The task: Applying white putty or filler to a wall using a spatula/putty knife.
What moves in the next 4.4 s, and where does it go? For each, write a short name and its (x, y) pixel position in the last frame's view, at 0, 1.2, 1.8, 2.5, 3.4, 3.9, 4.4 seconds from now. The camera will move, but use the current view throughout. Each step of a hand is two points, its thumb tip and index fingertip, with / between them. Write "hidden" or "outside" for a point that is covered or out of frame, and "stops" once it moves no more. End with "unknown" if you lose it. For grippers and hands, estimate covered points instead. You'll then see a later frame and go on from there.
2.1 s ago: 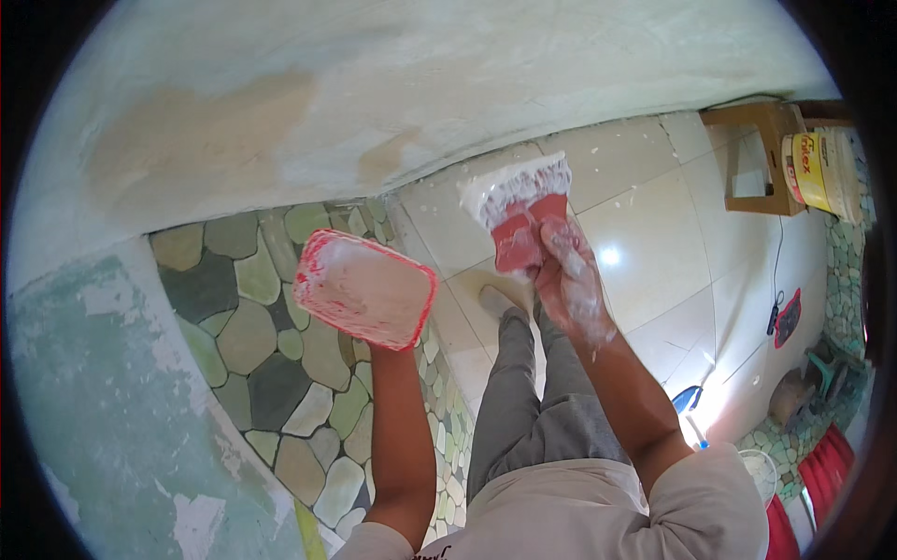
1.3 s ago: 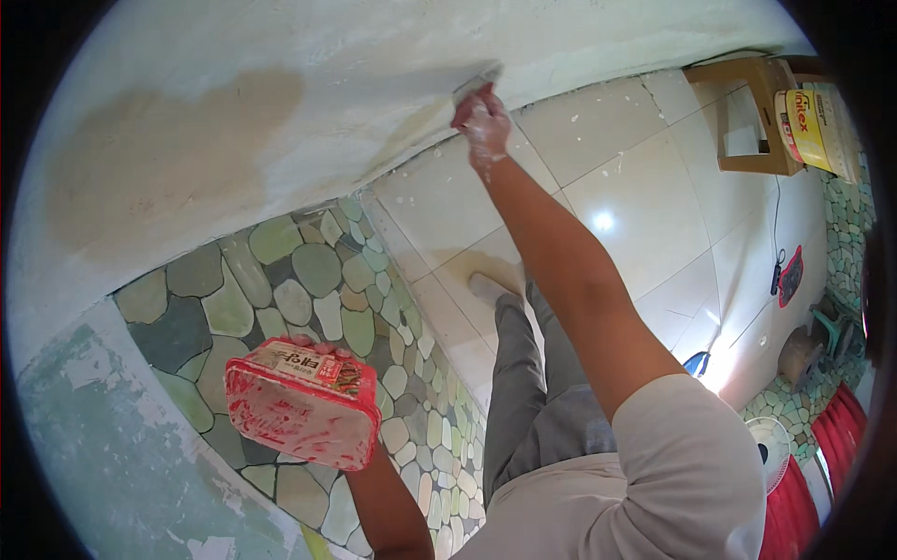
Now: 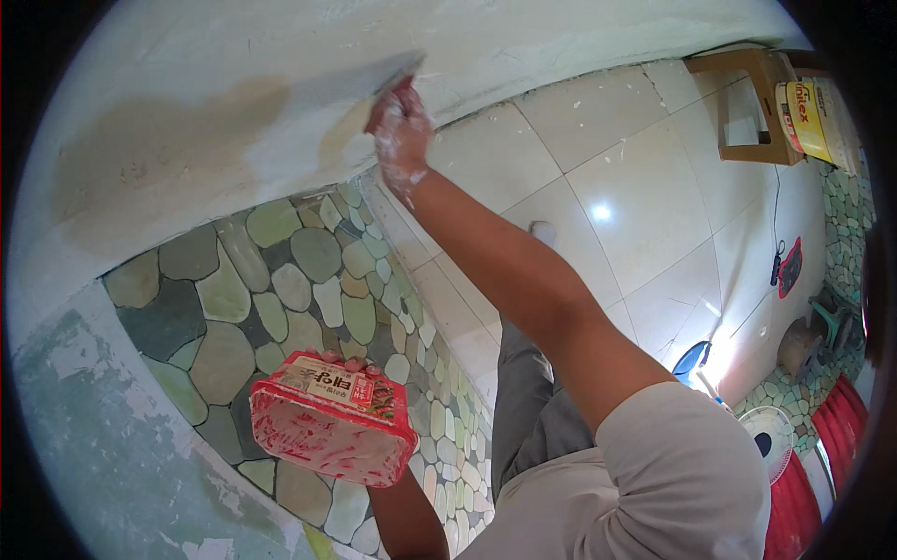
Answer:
red plastic putty tub: (334, 420) (336, 439) (327, 454) (315, 474) (343, 474) outside hidden
red-handled putty scraper: (394, 91) (364, 146) (359, 143) (285, 142) (299, 148) outside hidden
left hand: (296, 408)/(310, 350) (303, 435)/(315, 380) (291, 444)/(304, 391) (281, 474)/(288, 413) (309, 465)/(315, 419) outside unknown
right hand: (392, 98)/(383, 94) (357, 151)/(346, 152) (359, 145)/(351, 143) (294, 155)/(294, 129) (308, 149)/(298, 149) outside unknown

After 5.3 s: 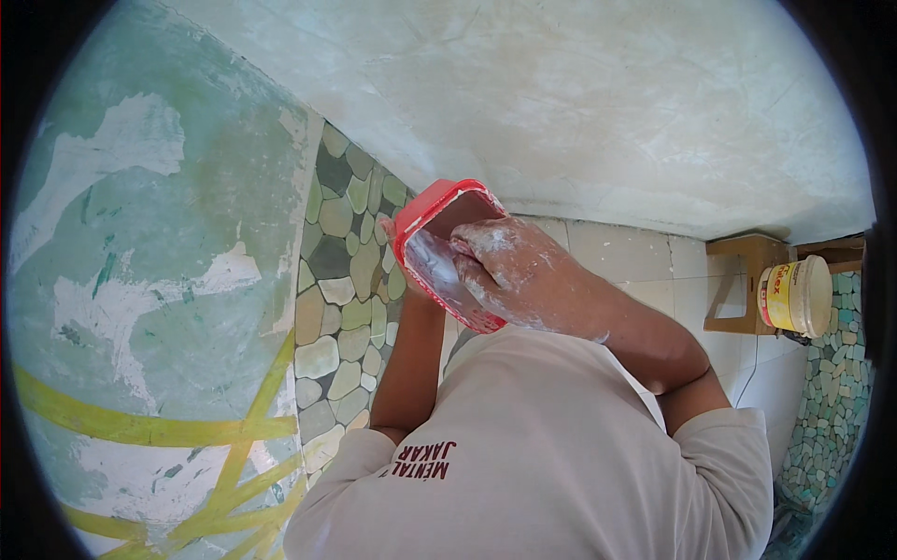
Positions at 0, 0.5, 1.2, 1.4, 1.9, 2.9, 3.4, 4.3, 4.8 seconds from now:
red plastic putty tub: (443, 249) (448, 242) (449, 245) (456, 246) (435, 228) (364, 192) (380, 188) (397, 201) (398, 204)
red-handled putty scraper: (451, 249) (453, 245) (451, 262) (460, 267) (485, 215) (407, 163) (481, 162) (477, 156) (460, 143)
left hand: (368, 226)/(431, 193) (379, 219)/(440, 188) (387, 221)/(450, 192) (392, 222)/(456, 192) (386, 222)/(426, 180) (346, 183)/(373, 176) (374, 175)/(397, 172) (394, 192)/(412, 191) (394, 194)/(412, 195)
right hand: (466, 270)/(456, 242) (474, 262)/(466, 244) (483, 281)/(471, 262) (497, 283)/(488, 267) (514, 221)/(503, 216) (417, 173)/(415, 168) (483, 164)/(485, 160) (477, 157)/(480, 153) (457, 146)/(459, 141)

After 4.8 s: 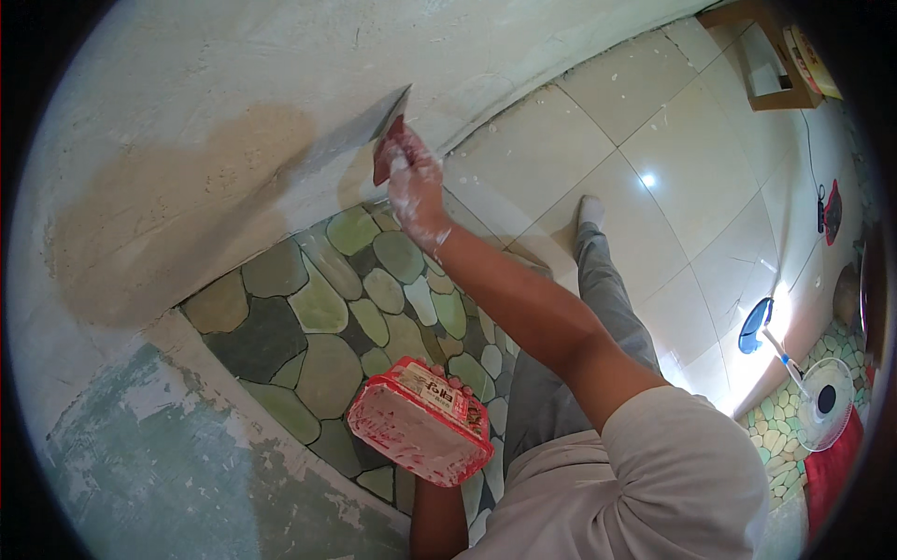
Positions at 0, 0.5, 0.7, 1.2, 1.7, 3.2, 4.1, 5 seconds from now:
red-handled putty scraper: (391, 133) (435, 127) (392, 146) (404, 150) (405, 183) (355, 98) hidden hidden
right hand: (393, 148)/(384, 131) (429, 141)/(438, 120) (391, 168)/(398, 141) (406, 158)/(404, 138) (432, 181)/(422, 172) (355, 135)/(367, 103) unknown

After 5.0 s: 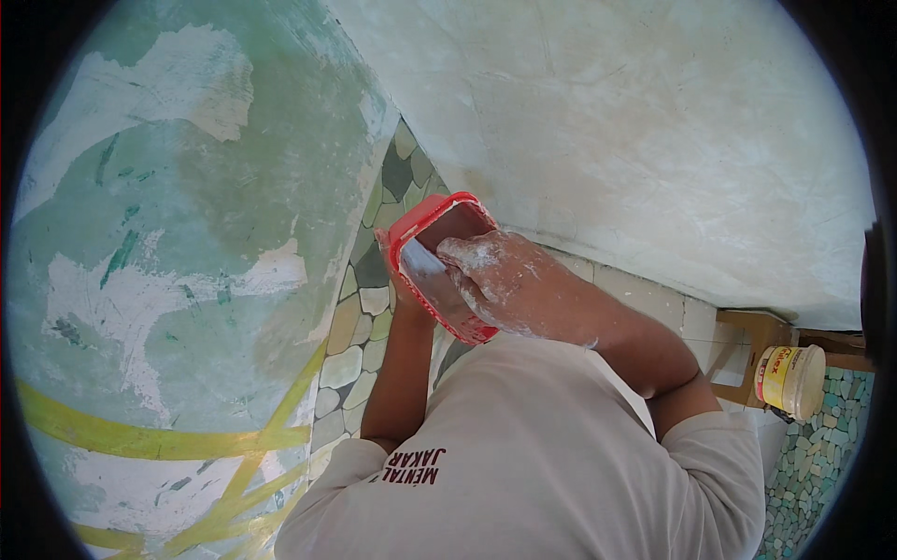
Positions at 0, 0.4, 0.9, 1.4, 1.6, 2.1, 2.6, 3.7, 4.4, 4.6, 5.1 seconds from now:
red plastic putty tub: (440, 263) (439, 269) (433, 263) (417, 253) (457, 245) (479, 235) (454, 195) (452, 229) stops
red-handled putty scraper: (443, 262) (431, 276) (439, 276) (472, 241) (529, 222) (545, 215) (541, 183) (484, 160) (516, 179) (508, 173) (504, 186)
left hand: (374, 240)/(417, 208) (376, 241)/(421, 211) (381, 236)/(425, 209) (366, 232)/(405, 209) (420, 224)/(454, 205) (457, 215)/(491, 205) (433, 181)/(461, 178) (448, 216)/(465, 220) (450, 219)/(469, 224) stops
right hand: (466, 280)/(451, 256) (464, 299)/(445, 275) (478, 289)/(461, 268) (508, 239)/(492, 222) (578, 220)/(566, 208) (570, 227)/(566, 216) (552, 192)/(553, 188) (481, 169)/(487, 164) (515, 181)/(520, 177) (505, 175)/(512, 172) (501, 186)/(506, 182)

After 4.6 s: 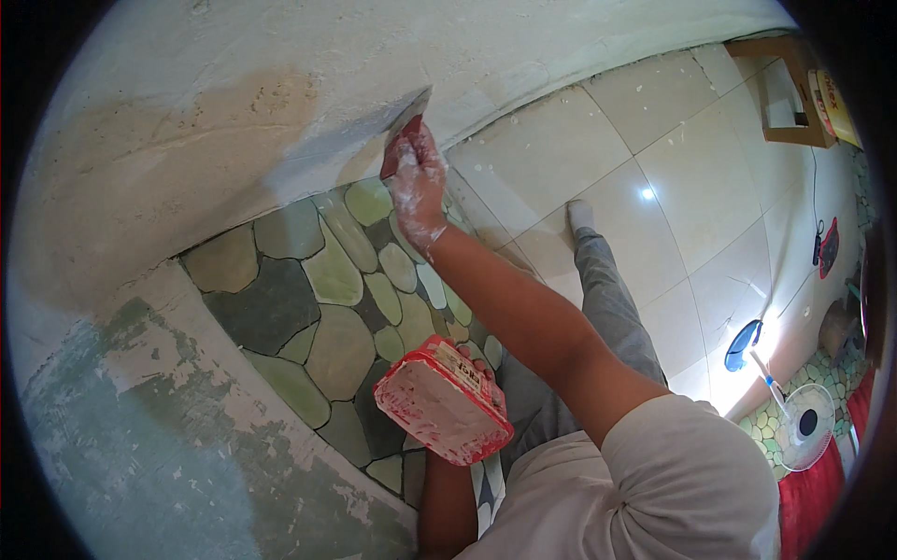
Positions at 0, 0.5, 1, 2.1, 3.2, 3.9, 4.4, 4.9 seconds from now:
red plastic putty tub: (444, 402) (444, 405) (449, 399) (474, 388) (501, 369) (508, 379) (509, 379) (498, 405)
red-handled putty scraper: (404, 130) (422, 151) (380, 146) (429, 128) (444, 140) (416, 101) (456, 121) (427, 112)
left hand: (407, 376)/(448, 340) (412, 379)/(451, 343) (416, 372)/(460, 337) (448, 361)/(486, 327) (479, 341)/(514, 309) (491, 344)/(534, 320) (484, 345)/(529, 319) (483, 373)/(517, 339)
right hand: (402, 142)/(408, 118) (417, 158)/(417, 142) (378, 161)/(385, 135) (425, 145)/(423, 120) (469, 147)/(460, 142) (407, 125)/(421, 93) (452, 132)/(450, 111) (428, 140)/(427, 116)

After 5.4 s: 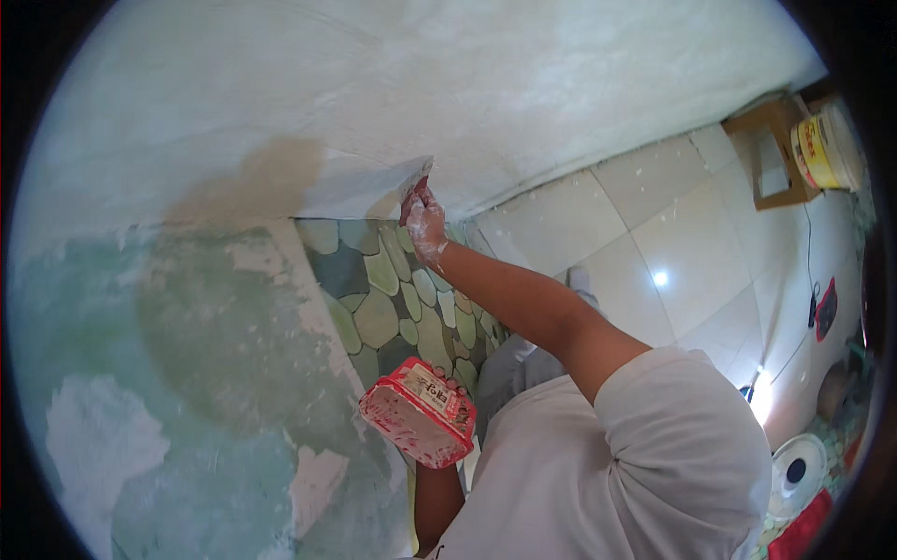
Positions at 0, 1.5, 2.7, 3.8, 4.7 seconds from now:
red plastic putty tub: (419, 413) outside (469, 543) (469, 523) (463, 469)
red-handled putty scraper: (416, 188) outside outside outside (486, 537)
left hand: (390, 394)/(425, 360) outside/(439, 551) outside/(395, 517) (389, 554)/(407, 502) (463, 469)/(441, 439)
right hand: (414, 197)/(410, 190) outside outside outside (530, 547)/(504, 519)

